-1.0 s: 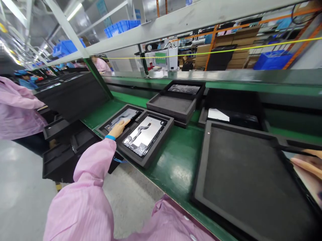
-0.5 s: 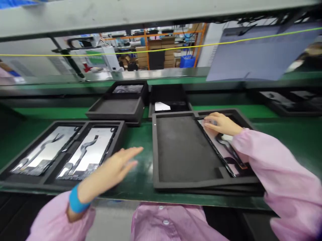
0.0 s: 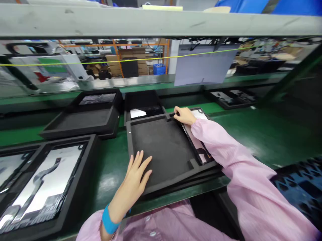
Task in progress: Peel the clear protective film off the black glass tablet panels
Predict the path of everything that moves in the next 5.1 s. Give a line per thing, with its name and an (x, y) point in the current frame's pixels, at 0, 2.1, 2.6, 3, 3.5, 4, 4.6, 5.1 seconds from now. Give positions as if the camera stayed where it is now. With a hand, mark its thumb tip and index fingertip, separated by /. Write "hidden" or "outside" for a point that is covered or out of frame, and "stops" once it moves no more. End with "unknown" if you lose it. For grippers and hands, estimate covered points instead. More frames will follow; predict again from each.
black glass tablet panel: (200, 137) (167, 165) (148, 173) (144, 171) (152, 164) (151, 158) (160, 151) (156, 154)
left hand: (147, 170)/(151, 159) (143, 194)/(125, 151) unknown

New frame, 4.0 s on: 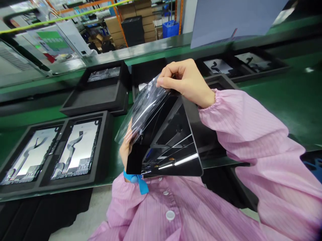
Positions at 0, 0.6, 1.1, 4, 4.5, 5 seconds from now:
black glass tablet panel: (162, 133) (171, 125) (167, 128) hidden hidden (176, 121)
black foam tray with two panels: (236, 66) hidden hidden (228, 73) (248, 79) (292, 91)
left hand: (138, 131)/(136, 120) (123, 126)/(124, 108) (124, 127)/(123, 109) unknown
right hand: (158, 81)/(169, 88) (162, 80)/(176, 88) (155, 83)/(175, 88) (286, 54)/(290, 52) unknown

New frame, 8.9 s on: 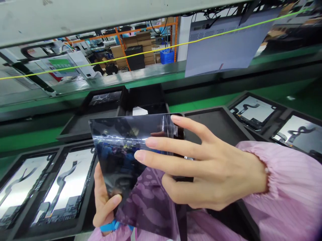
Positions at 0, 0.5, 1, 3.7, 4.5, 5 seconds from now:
black glass tablet panel: (138, 171) (139, 173) (157, 156) (212, 153) (35, 200) (35, 200)
black foam tray: (201, 131) (201, 131) (201, 131) (201, 131) (189, 155) (134, 172)
right hand: (177, 179)/(170, 183) (169, 198)/(161, 188) (162, 132)/(171, 134) (235, 129)/(222, 136) (229, 130)/(230, 122) unknown

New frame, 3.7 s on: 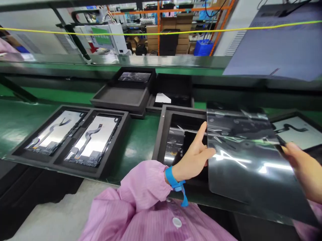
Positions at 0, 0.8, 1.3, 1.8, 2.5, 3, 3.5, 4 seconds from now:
black glass tablet panel: (249, 157) (82, 139) stops
black glass tablet panel: hidden hidden hidden (181, 142) (180, 146) (182, 155) (222, 149) (212, 169)
black foam tray: (201, 142) (215, 152) (174, 142) (57, 133) (66, 136) stops
left hand: (216, 152)/(205, 123) (162, 159)/(153, 141) (96, 150)/(95, 138) (5, 138)/(11, 135) (105, 152)/(114, 137) (165, 157)/(168, 147) (171, 213)/(216, 211) (186, 165)/(173, 126)
right hand: (277, 144)/(251, 147) (264, 144)/(267, 136) unknown

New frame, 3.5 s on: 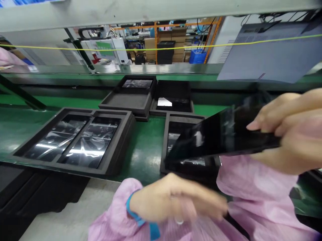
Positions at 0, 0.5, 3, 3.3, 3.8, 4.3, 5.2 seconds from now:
black glass tablet panel: (221, 134) (214, 149) (181, 147) (188, 143) (207, 143) (211, 147) (208, 142)
left hand: (189, 171)/(220, 172) (193, 150)/(180, 120) unknown
right hand: (284, 91)/(268, 127) (233, 81)/(215, 94) (216, 196)/(197, 185) (217, 185)/(200, 174) (204, 113)/(214, 124) (203, 107)/(217, 116) (214, 103)/(223, 116)

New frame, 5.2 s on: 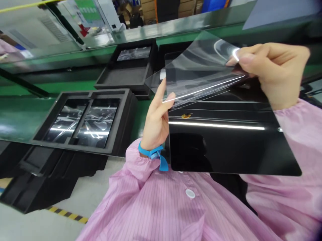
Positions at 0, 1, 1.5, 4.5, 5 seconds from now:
black glass tablet panel: (224, 117) (210, 113) (74, 87) (107, 114) (107, 114)
black glass tablet panel: hidden hidden (192, 122) (195, 138) (192, 123)
left hand: (169, 95)/(173, 75) (173, 98)/(167, 83) (70, 98)/(5, 58) (168, 117)/(164, 91) (170, 102)/(164, 86)
right hand: (240, 55)/(251, 77) (214, 70)/(228, 84) (194, 94)/(193, 95) (232, 152)/(224, 153) (218, 66)/(236, 78)

